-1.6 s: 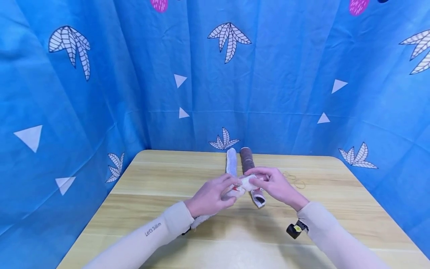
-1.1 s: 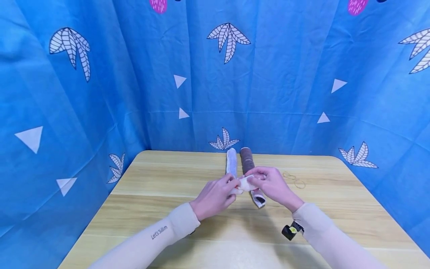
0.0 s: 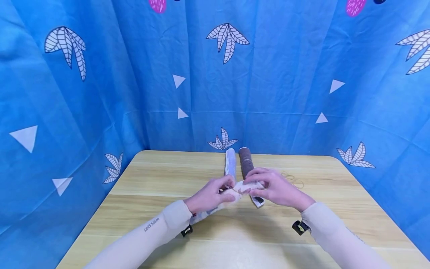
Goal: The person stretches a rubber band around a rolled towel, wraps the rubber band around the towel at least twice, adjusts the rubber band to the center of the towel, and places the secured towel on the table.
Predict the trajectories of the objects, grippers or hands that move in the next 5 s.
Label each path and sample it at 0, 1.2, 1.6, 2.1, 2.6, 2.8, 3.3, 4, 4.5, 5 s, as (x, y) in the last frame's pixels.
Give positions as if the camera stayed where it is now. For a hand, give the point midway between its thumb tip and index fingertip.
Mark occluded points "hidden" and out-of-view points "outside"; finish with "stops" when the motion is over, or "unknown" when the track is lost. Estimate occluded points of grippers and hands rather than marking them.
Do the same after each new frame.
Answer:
white patterned rolled towel: (234, 194) (240, 186) (237, 186) (235, 188) (237, 190) (239, 188) (241, 186) (237, 185) (234, 185) (234, 187)
orange rubber band: (240, 191) hidden hidden (233, 190) (238, 187) (239, 187) (236, 187) (233, 188) stops
right hand: (243, 190) (247, 183) (252, 180) (247, 179) (249, 184) (249, 182) (249, 181) (251, 175) (246, 186) (248, 184)

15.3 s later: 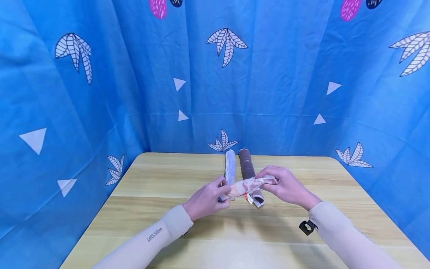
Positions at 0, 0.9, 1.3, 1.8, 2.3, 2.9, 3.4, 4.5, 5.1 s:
white patterned rolled towel: (235, 190) (232, 188) (236, 186) (238, 182) (238, 188) (230, 187) (238, 193) (216, 189) (215, 183)
orange rubber band: (230, 192) (226, 193) (227, 191) (229, 188) (228, 194) (227, 195) (223, 195) (207, 180) hidden
left hand: (225, 198) (223, 197) (229, 197) (227, 195) (224, 198) (224, 193) (220, 192) (203, 179) (205, 175)
right hand: (256, 184) (257, 180) (258, 176) (259, 177) (258, 179) (255, 165) (257, 165) (260, 183) (260, 187)

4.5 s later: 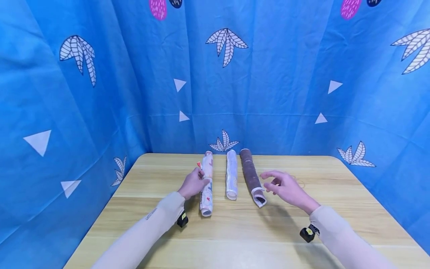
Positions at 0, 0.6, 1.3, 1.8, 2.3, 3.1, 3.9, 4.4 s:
white patterned rolled towel: (208, 184) (208, 179) (209, 175) (211, 177) (206, 165) stops
left hand: (204, 178) (206, 175) (206, 171) (208, 165) (221, 163) (230, 160) (227, 159) (235, 159)
right hand: (260, 182) (260, 186) (261, 188) (263, 189) (267, 192) (273, 196) (273, 194) (275, 192)

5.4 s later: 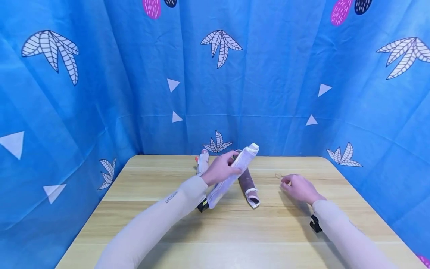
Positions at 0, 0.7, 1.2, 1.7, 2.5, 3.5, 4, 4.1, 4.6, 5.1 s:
lavender striped rolled towel: (230, 177) (240, 182) (241, 189) (237, 189) (233, 188) (234, 192) stops
thin yellow rubber band: (280, 176) (279, 176) hidden hidden hidden hidden (273, 192) (272, 192) (271, 182) (264, 185)
left hand: (240, 164) (245, 177) (245, 186) (239, 187) (235, 187) (235, 191) stops
right hand: (279, 184) (277, 180) (277, 182) (277, 181) (275, 182) (281, 188) (272, 191) (270, 189) (266, 181) (260, 185)

